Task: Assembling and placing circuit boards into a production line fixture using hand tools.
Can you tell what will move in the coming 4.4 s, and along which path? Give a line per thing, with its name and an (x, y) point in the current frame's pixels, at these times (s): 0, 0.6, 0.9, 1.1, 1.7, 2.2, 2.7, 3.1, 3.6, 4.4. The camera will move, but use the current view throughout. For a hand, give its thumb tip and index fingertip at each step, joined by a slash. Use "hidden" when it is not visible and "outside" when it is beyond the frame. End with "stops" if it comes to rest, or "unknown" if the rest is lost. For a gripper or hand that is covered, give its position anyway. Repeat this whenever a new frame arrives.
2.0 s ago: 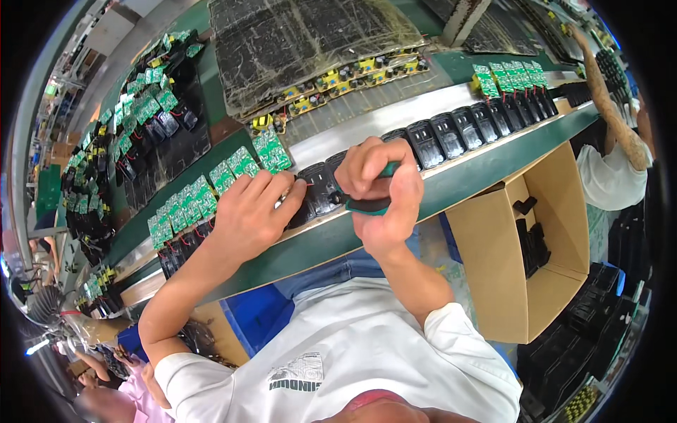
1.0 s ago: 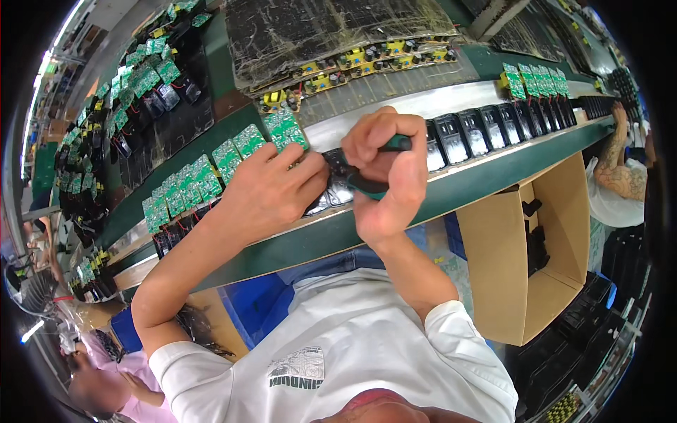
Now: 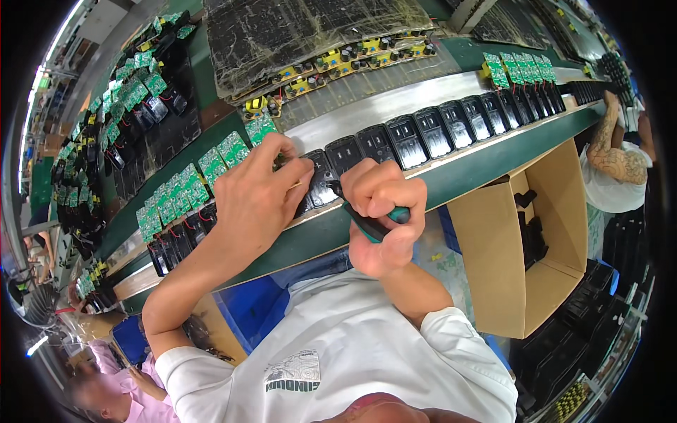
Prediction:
green-handled pliers: (370, 219) (371, 218) (370, 218) (362, 190) (355, 192) (384, 192) (505, 196) (520, 204) (428, 145) (418, 184)
green circuit board with yellow parts: (284, 164) (291, 167) hidden hidden hidden (295, 118) stops
green circuit board with yellow parts: hidden hidden hidden hidden hidden hidden outside outside (348, 125) (332, 189)
left hand: (303, 173)/(301, 172) (304, 168)/(301, 173) (300, 170)/(300, 169) (303, 171)/(302, 171) (303, 169)/(296, 162) (326, 72)/(316, 53) outside outside (345, 148)/(374, 26) (372, 180)/(367, 168)
right hand: (404, 242)/(371, 212) (402, 235)/(372, 213) (400, 231)/(371, 210) (374, 185)/(360, 175) (357, 170)/(345, 169) (390, 205)/(354, 186) (507, 208)/(490, 183) (502, 204)/(503, 178) (382, 148)/(384, 114) (397, 159)/(390, 148)

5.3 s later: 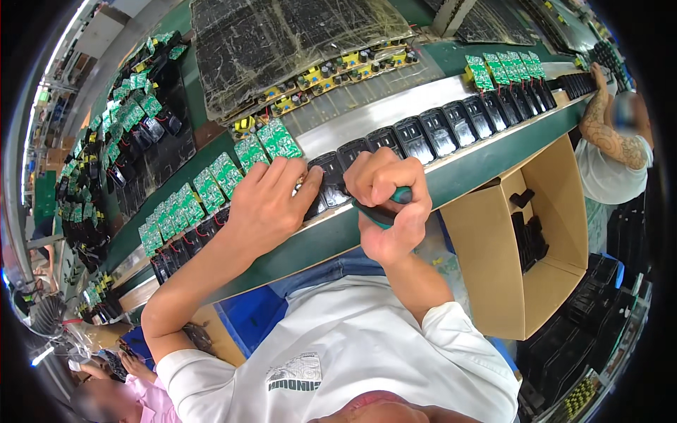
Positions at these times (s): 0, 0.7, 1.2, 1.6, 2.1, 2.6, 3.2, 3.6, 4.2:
green-handled pliers: (379, 209) (366, 173) (372, 193) (386, 214) (387, 214) (372, 192) (355, 167) (369, 198) (277, 223)
green circuit board with yellow parts: (297, 188) (300, 183) hidden hidden hidden hidden hidden hidden (196, 180)
left hand: (310, 188)/(318, 169) (309, 186)/(317, 168) (311, 183)/(309, 174) (316, 176)/(312, 175) (318, 169)/(312, 170) (320, 168)/(312, 172) (320, 170)/(311, 172) (319, 170)/(317, 155) (291, 245)/(281, 175)
right hand: (397, 200)/(373, 196) (389, 143)/(362, 145) (405, 184)/(375, 176) (429, 219)/(393, 197) (422, 213)/(395, 197) unknown

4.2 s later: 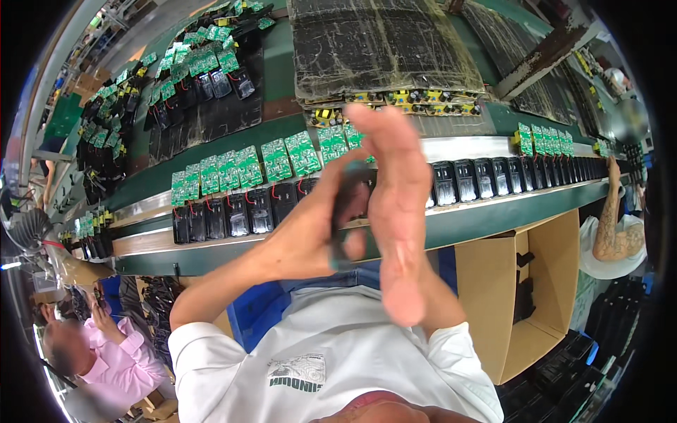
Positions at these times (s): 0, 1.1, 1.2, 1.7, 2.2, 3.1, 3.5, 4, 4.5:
green-handled pliers: (349, 209) (176, 239) (166, 255) (162, 272) (168, 255) (570, 219) (583, 183) (577, 174) (571, 175)
green circuit board with yellow parts: (332, 143) (372, 150) (375, 148) (216, 184) hidden hidden hidden hidden hidden
green circuit board with black housing: (304, 155) (330, 156) (325, 157) (180, 199) (172, 189) stops
row of black plastic housings: (465, 180) (465, 180) (465, 180) (465, 180) (465, 180) (465, 180) (517, 180) (489, 178) (459, 182)
left hand: (353, 234)/(368, 169) (194, 228)/(176, 222) (181, 238)/(168, 234) (172, 251)/(162, 246) (182, 241)/(167, 237) (367, 200)/(366, 158) (328, 190)/(325, 150) (333, 182)/(317, 138) (338, 184)/(312, 138)
right hand: (403, 295)/(393, 108) (336, 179)/(329, 130) (331, 182)/(323, 129) (188, 217)/(183, 176) (175, 195)/(170, 152) (576, 191)/(574, 189) (580, 172)/(586, 171) (571, 170)/(574, 158) (564, 171)/(568, 160)

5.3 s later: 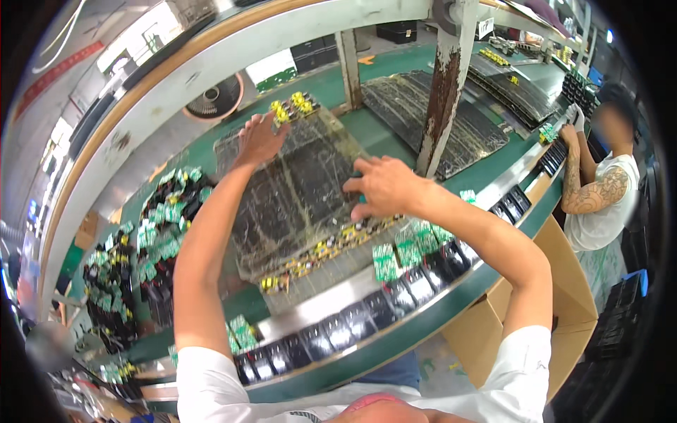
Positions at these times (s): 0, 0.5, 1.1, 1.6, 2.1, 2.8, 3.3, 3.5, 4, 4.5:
green-handled pliers: (362, 196) (355, 188) hidden hidden (458, 269) (368, 303) (368, 346) (370, 344) (345, 345) (344, 363)
bunch of yellow circuit boards: (291, 108) (298, 105) (301, 169) (304, 189) (295, 219) stops
green circuit board with yellow parts: hidden hidden hidden hidden (268, 227) (307, 311) (310, 355) (292, 343) (305, 348) (264, 359)
left hand: (290, 126)/(274, 116) (310, 98)/(291, 94) (305, 158)/(291, 143) (309, 166)/(292, 160) (288, 228)/(276, 214) (319, 317)/(310, 268) (320, 365)/(317, 306) (307, 345)/(279, 295) (302, 333)/(302, 315) (286, 363)/(285, 355)
right hand: (359, 209)/(352, 182) (354, 220)/(356, 194) (360, 210)/(360, 181) (356, 206)/(360, 176) (445, 240)/(438, 248) (337, 316)/(331, 300) (323, 347)/(323, 345) (327, 348)/(327, 335) (313, 353)/(307, 346) (303, 366)/(297, 345)

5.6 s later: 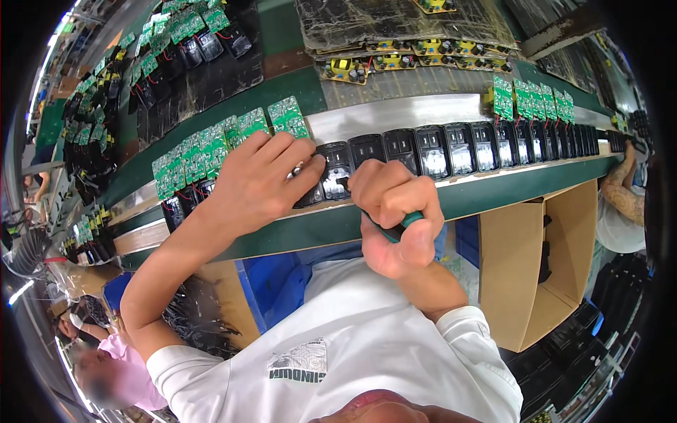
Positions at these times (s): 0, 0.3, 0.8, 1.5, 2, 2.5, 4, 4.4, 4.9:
green-handled pliers: (389, 220) (389, 225) (363, 180) (392, 216) (391, 219) (389, 224) (384, 199) (528, 208) (503, 143)
green circuit board with yellow parts: (297, 169) (299, 173) hidden hidden hidden hidden (320, 107) stops
green circuit board with yellow parts: outside outside outside outside outside outside outside outside (502, 112)
left hand: (305, 171)/(316, 159) (308, 171)/(317, 159) (309, 175)/(313, 166) (310, 172)/(313, 166) (309, 171)/(317, 167) (317, 156)/(321, 156) (351, 66)/(349, 46) (386, 0)/outside (444, 124)/(466, 82)
right hand: (414, 224)/(382, 221) (401, 222)/(380, 225) (383, 152)/(364, 163) (427, 218)/(394, 193) (413, 243)/(390, 211) (408, 246)/(391, 215) (366, 217)/(360, 207) (484, 177)/(533, 130) (461, 130)/(477, 102)

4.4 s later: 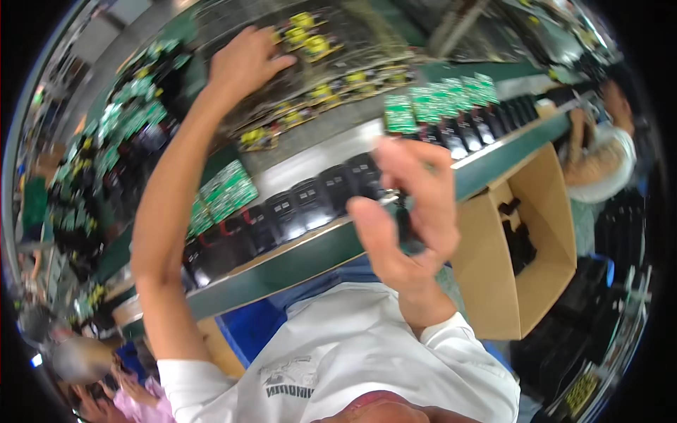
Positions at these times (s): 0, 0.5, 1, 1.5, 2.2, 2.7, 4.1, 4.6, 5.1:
green-handled pliers: (406, 222) (390, 166) (385, 179) (386, 190) (335, 236) (331, 248) (332, 253) (333, 252) (321, 225)
green circuit board with yellow parts: (275, 40) (306, 153) (310, 193) (295, 214) (261, 225) (266, 225) hidden hidden hidden
left hand: (290, 59)/(271, 52) (327, 170)/(329, 130) (340, 206)/(321, 76) (315, 219)/(324, 199) (270, 222)/(276, 204) (273, 219)/(276, 206) (276, 215)/(275, 213) (280, 206)/(280, 207) (282, 206)/(278, 206)
right hand: (360, 207)/(381, 152) (341, 170)/(346, 142) (337, 189)/(335, 173) (332, 194)/(333, 183) (351, 223)/(327, 226) (339, 237)/(327, 242) (361, 264)/(338, 241) (351, 264)/(334, 244) (337, 222)/(321, 211)

